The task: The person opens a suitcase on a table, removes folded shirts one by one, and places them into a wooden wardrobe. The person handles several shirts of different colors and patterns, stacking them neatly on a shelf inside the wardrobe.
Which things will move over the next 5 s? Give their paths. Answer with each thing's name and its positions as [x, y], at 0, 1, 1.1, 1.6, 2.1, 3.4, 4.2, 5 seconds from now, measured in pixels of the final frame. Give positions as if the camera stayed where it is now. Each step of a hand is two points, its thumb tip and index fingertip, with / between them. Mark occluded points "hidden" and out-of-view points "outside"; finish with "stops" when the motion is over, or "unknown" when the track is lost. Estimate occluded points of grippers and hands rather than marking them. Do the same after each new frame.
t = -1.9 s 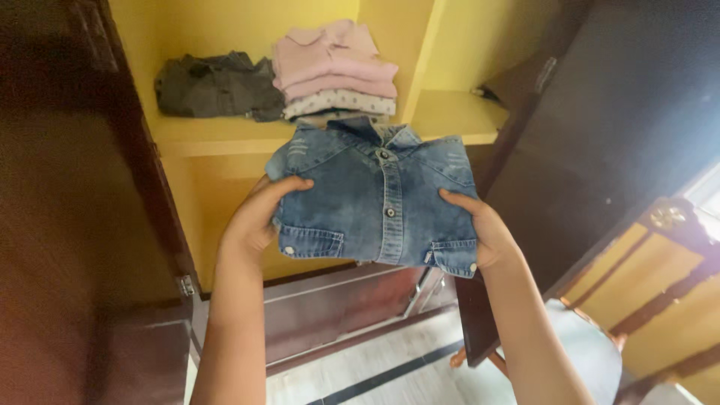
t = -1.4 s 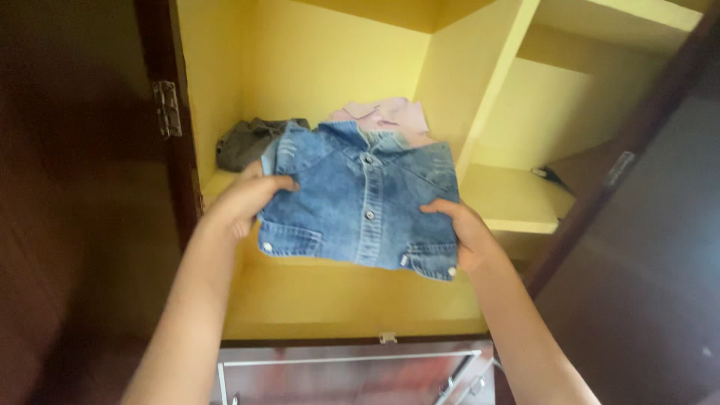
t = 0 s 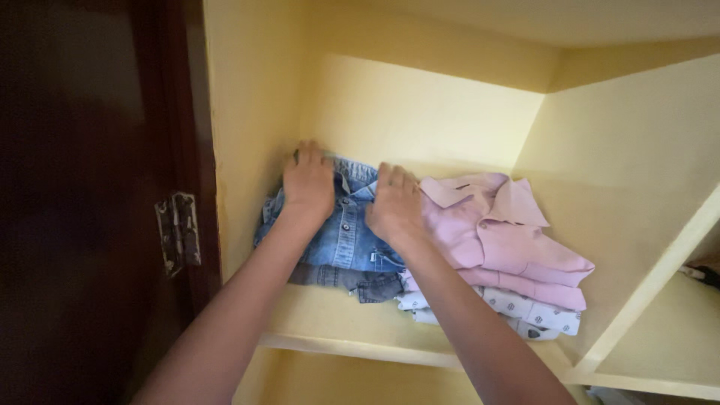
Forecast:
folded blue denim shirt: [341, 219] [335, 277] stops
left hand: [324, 181]/[321, 161] [337, 210]/[320, 179] [347, 212]/[327, 176] [470, 315]/[442, 244] outside unknown
right hand: [374, 203]/[388, 167] [358, 248]/[377, 216] [371, 266]/[394, 224] [583, 395]/[646, 329] outside unknown

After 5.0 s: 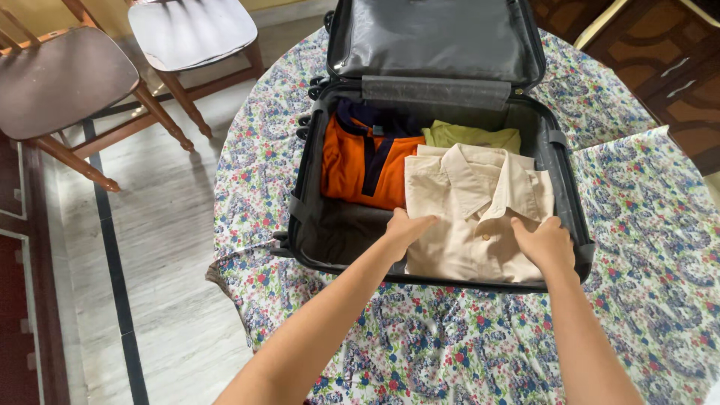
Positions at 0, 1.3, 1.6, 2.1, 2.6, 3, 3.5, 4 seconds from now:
folded beige collared shirt: [478, 216] [422, 204] [328, 179] outside outside outside outside hidden
left hand: [436, 220]/[410, 219] [375, 193]/[376, 186] [270, 182]/[271, 172] outside outside outside outside unknown
right hand: [512, 222]/[551, 225] [476, 206]/[461, 205] [394, 165]/[384, 153] [110, 110]/[98, 77] outside outside outside unknown

